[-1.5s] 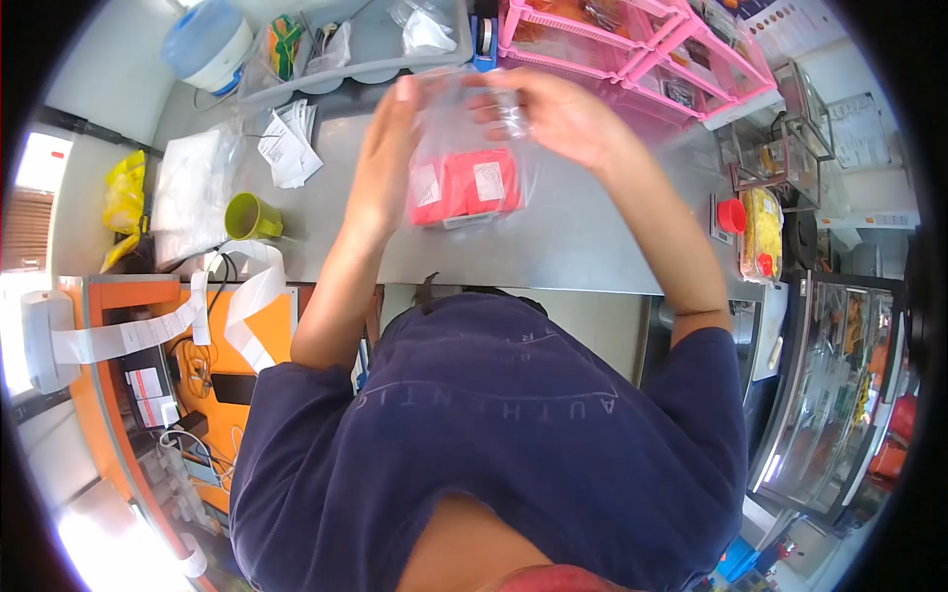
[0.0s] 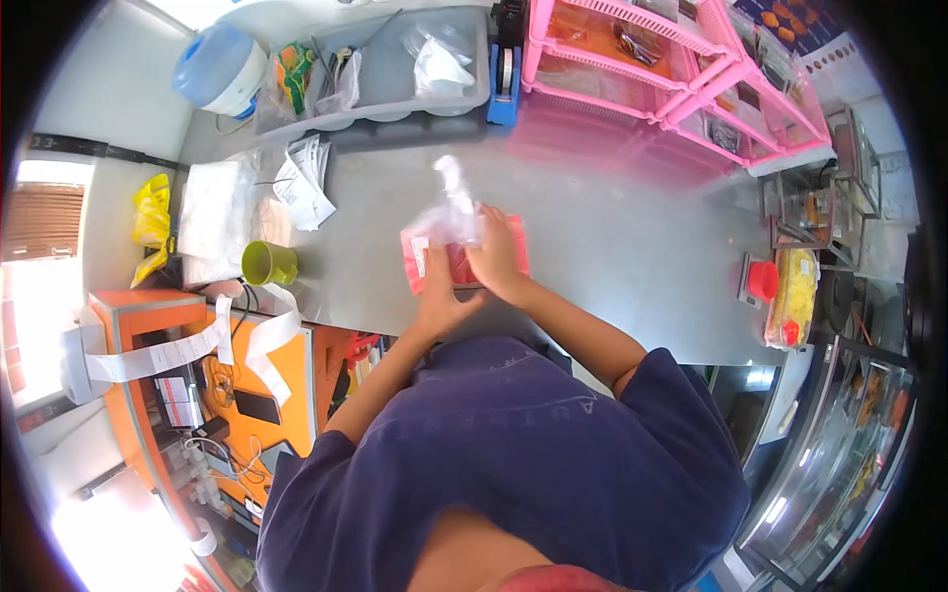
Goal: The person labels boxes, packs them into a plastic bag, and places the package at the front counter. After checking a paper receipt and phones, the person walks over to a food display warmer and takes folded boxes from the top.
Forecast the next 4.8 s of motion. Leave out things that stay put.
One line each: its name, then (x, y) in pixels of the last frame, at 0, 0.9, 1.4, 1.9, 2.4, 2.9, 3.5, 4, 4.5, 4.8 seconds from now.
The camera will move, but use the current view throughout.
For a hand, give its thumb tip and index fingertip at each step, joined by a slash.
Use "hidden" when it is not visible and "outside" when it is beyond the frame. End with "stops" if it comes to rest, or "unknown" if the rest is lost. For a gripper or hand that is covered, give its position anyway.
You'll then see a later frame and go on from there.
clear plastic bag with red boxes: (462, 249) (453, 305) (434, 266) (416, 267) (365, 252) (355, 231) (346, 232) (339, 261) (349, 264) (353, 268)
left hand: (484, 289)/(453, 232) (463, 285)/(475, 284) (446, 257)/(436, 227) (405, 239)/(398, 236) (379, 249)/(373, 222) (372, 266)/(372, 241) (340, 268)/(357, 246) (347, 262)/(347, 251) (351, 259)/(344, 248) (358, 259)/(349, 245)
right hand: (463, 237)/(466, 210) (410, 262)/(401, 269) (468, 344)/(472, 325) (387, 222)/(391, 229) (441, 283)/(445, 288) (281, 119)/(284, 115) (278, 131)/(284, 123) (292, 101)/(294, 93) (375, 240)/(373, 234) (385, 251)/(377, 236)

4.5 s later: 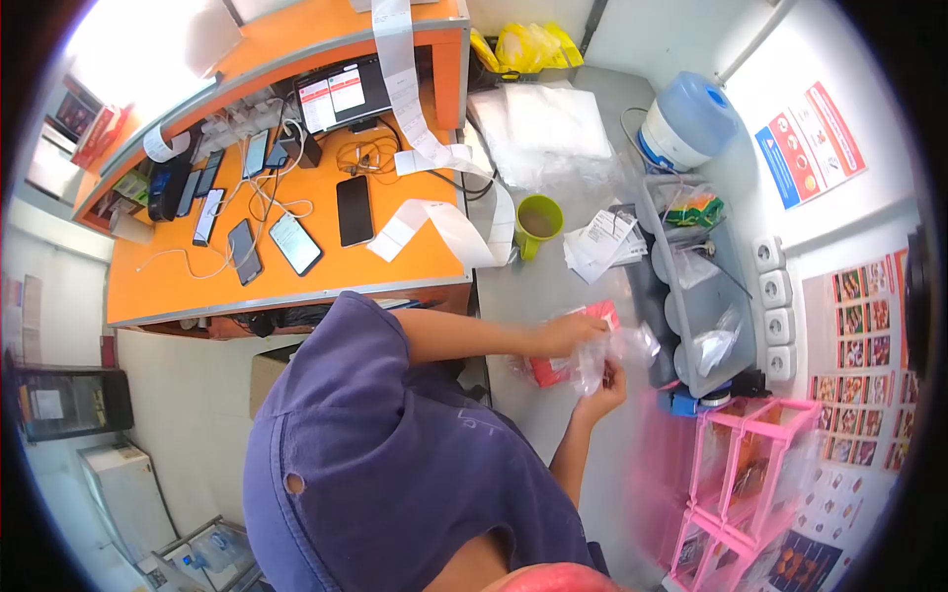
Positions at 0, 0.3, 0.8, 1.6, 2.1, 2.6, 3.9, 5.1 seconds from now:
clear plastic bag with red boxes: (578, 345) (574, 349) (574, 354) (565, 356) (572, 362) (580, 359) (572, 354) (579, 382)
left hand: (593, 356)/(601, 348) (588, 358)/(601, 349) (591, 353)/(607, 351) (593, 350)/(600, 341) (588, 347)/(581, 337) (591, 360)/(591, 352) (578, 356)/(583, 352) (631, 338)/(649, 329)
right hand: (601, 363)/(604, 360) (595, 377)/(605, 366) (608, 384)/(608, 382) (599, 369)/(608, 364) (573, 362)/(583, 358) (591, 369)/(594, 366) (591, 366)/(589, 364) (622, 368)/(633, 363)

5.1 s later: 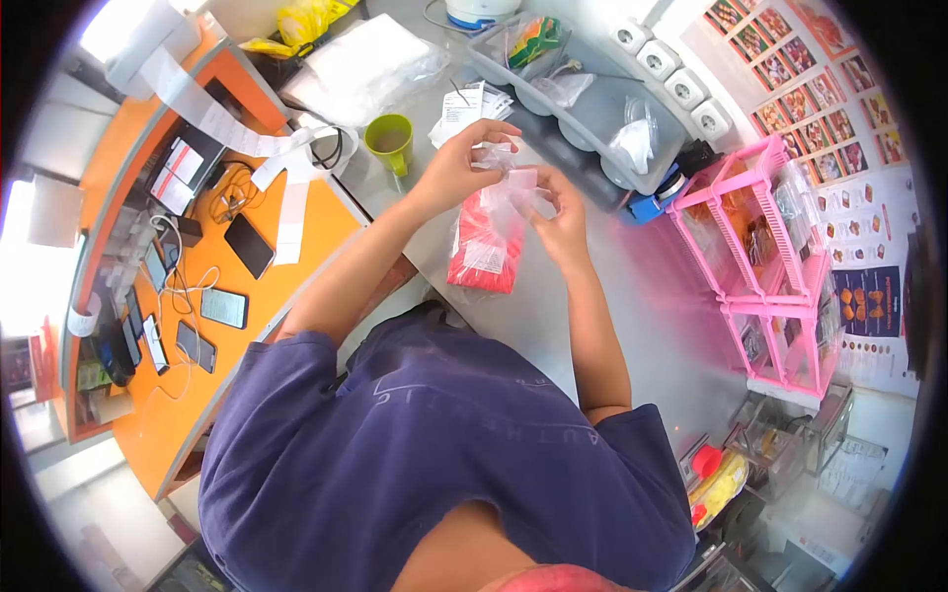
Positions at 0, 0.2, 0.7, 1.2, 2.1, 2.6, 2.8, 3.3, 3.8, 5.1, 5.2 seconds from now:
clear plastic bag with red boxes: (490, 234) (485, 243) (484, 275) (385, 359) (107, 472) (84, 464) (86, 455) (72, 408) (35, 351) (39, 322) (41, 318)
left hand: (506, 161)/(517, 142) (475, 170)/(467, 154) (530, 211)/(529, 198) (350, 350)/(342, 301) (154, 481)/(152, 472) (139, 437)/(138, 416) (125, 429)/(123, 410) (85, 402)/(78, 393) (53, 360)/(46, 342) (28, 330)/(29, 322) (28, 321)/(32, 308)
right hand: (523, 195)/(531, 183) (519, 194)/(531, 193) (530, 200)/(522, 194) (351, 297)/(364, 293) (106, 487)/(108, 477) (76, 462)/(79, 461) (72, 453)/(72, 450) unknown

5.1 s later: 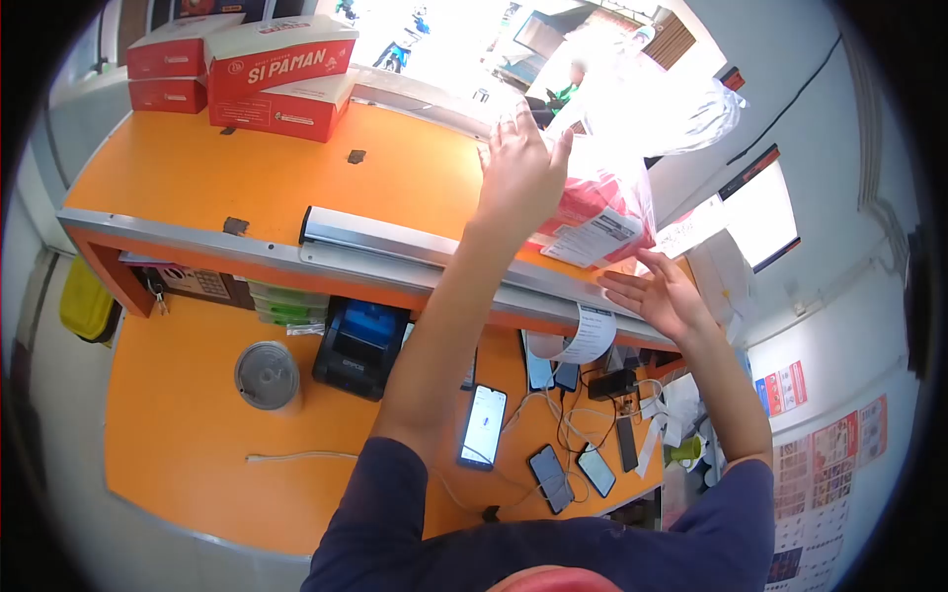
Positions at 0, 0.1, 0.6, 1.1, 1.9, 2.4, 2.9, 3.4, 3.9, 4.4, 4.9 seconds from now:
clear plastic bag with red boxes: (592, 210) (593, 214) (564, 191) (559, 181) (509, 166) stops
white paper receipt with QR code: (587, 334) (587, 334) (587, 334) (587, 334) (587, 334) (554, 342) (567, 372) (572, 373) (583, 382) stops
left hand: (567, 135)/(516, 104) (579, 144)/(536, 121) (627, 212)/(556, 189) (559, 127)/(502, 93) (527, 369)/(523, 349) (556, 390)/(547, 376) (552, 432)/(549, 423) (547, 441)/(544, 440) stops
right hand: (652, 249)/(628, 252) (647, 244)/(626, 247) (605, 152)/(570, 155) (567, 236)/(603, 199) (651, 349)/(640, 348) (553, 394)/(550, 381) (573, 419)/(562, 415) (591, 410)/(582, 403) (619, 350)/(620, 336) stops

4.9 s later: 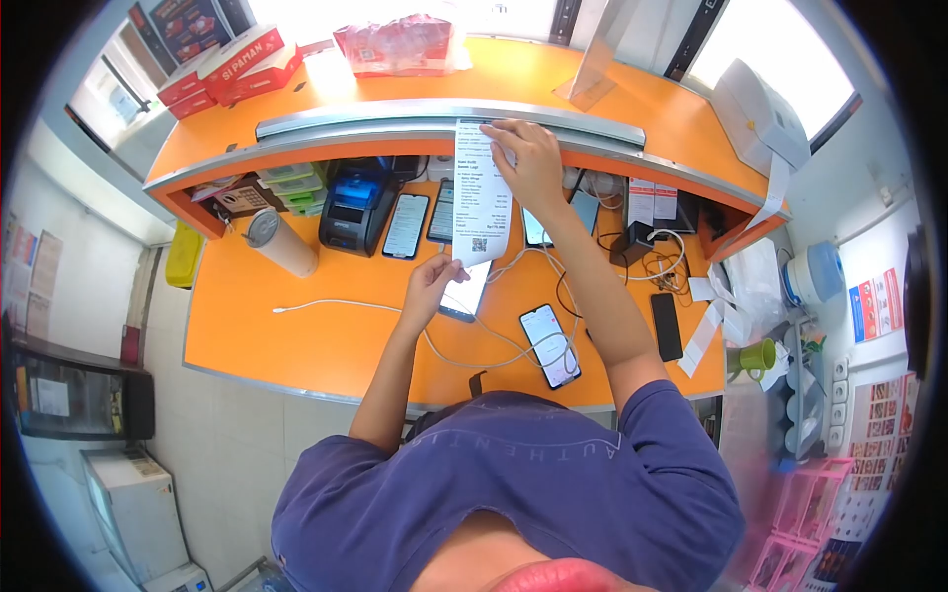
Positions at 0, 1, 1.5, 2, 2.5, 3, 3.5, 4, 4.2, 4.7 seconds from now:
white paper receipt with QR code: (481, 192) (480, 153) stops
left hand: (458, 263)/(464, 267) (501, 271)/(511, 292) (210, 562)/(314, 580) outside outside (298, 305)/(411, 346) (424, 381)/(419, 397) stops
right hand: (497, 147)/(488, 131) (499, 159)/(491, 143) (503, 157)/(492, 140) (505, 156)/(495, 137) (504, 156)/(494, 136) (504, 160)/(497, 132) (500, 164)/(492, 130) (501, 166)/(489, 132) (503, 171)/(491, 133) (481, 120)/(485, 110)

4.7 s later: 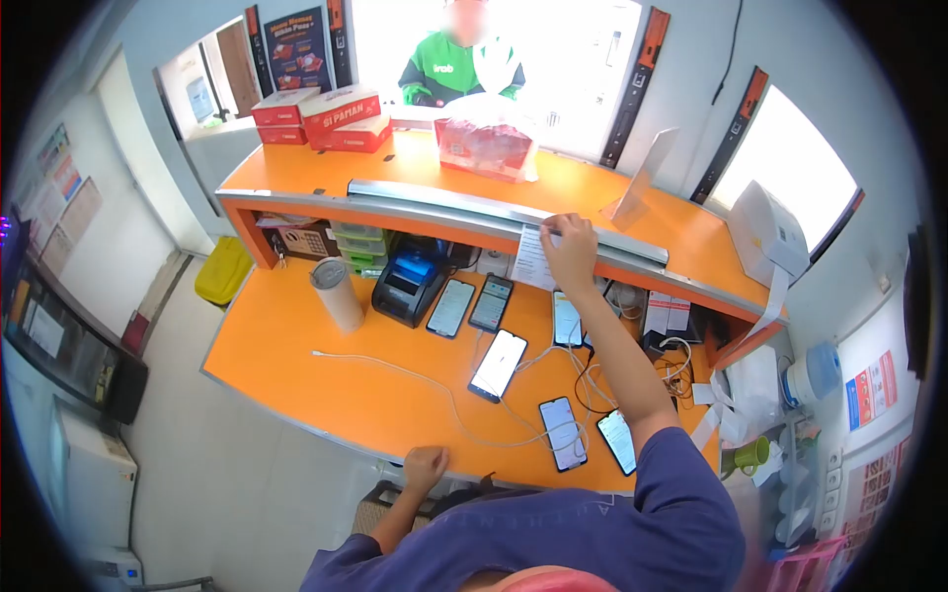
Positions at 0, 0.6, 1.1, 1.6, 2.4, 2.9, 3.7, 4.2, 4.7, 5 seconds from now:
left hand: (447, 451)/(437, 462) (459, 460)/(449, 470) (584, 551)/(586, 545) outside outside outside unknown
right hand: (547, 230)/(551, 223) (507, 417)/(509, 412) (555, 547)/(561, 544) (669, 586)/(680, 570) unknown

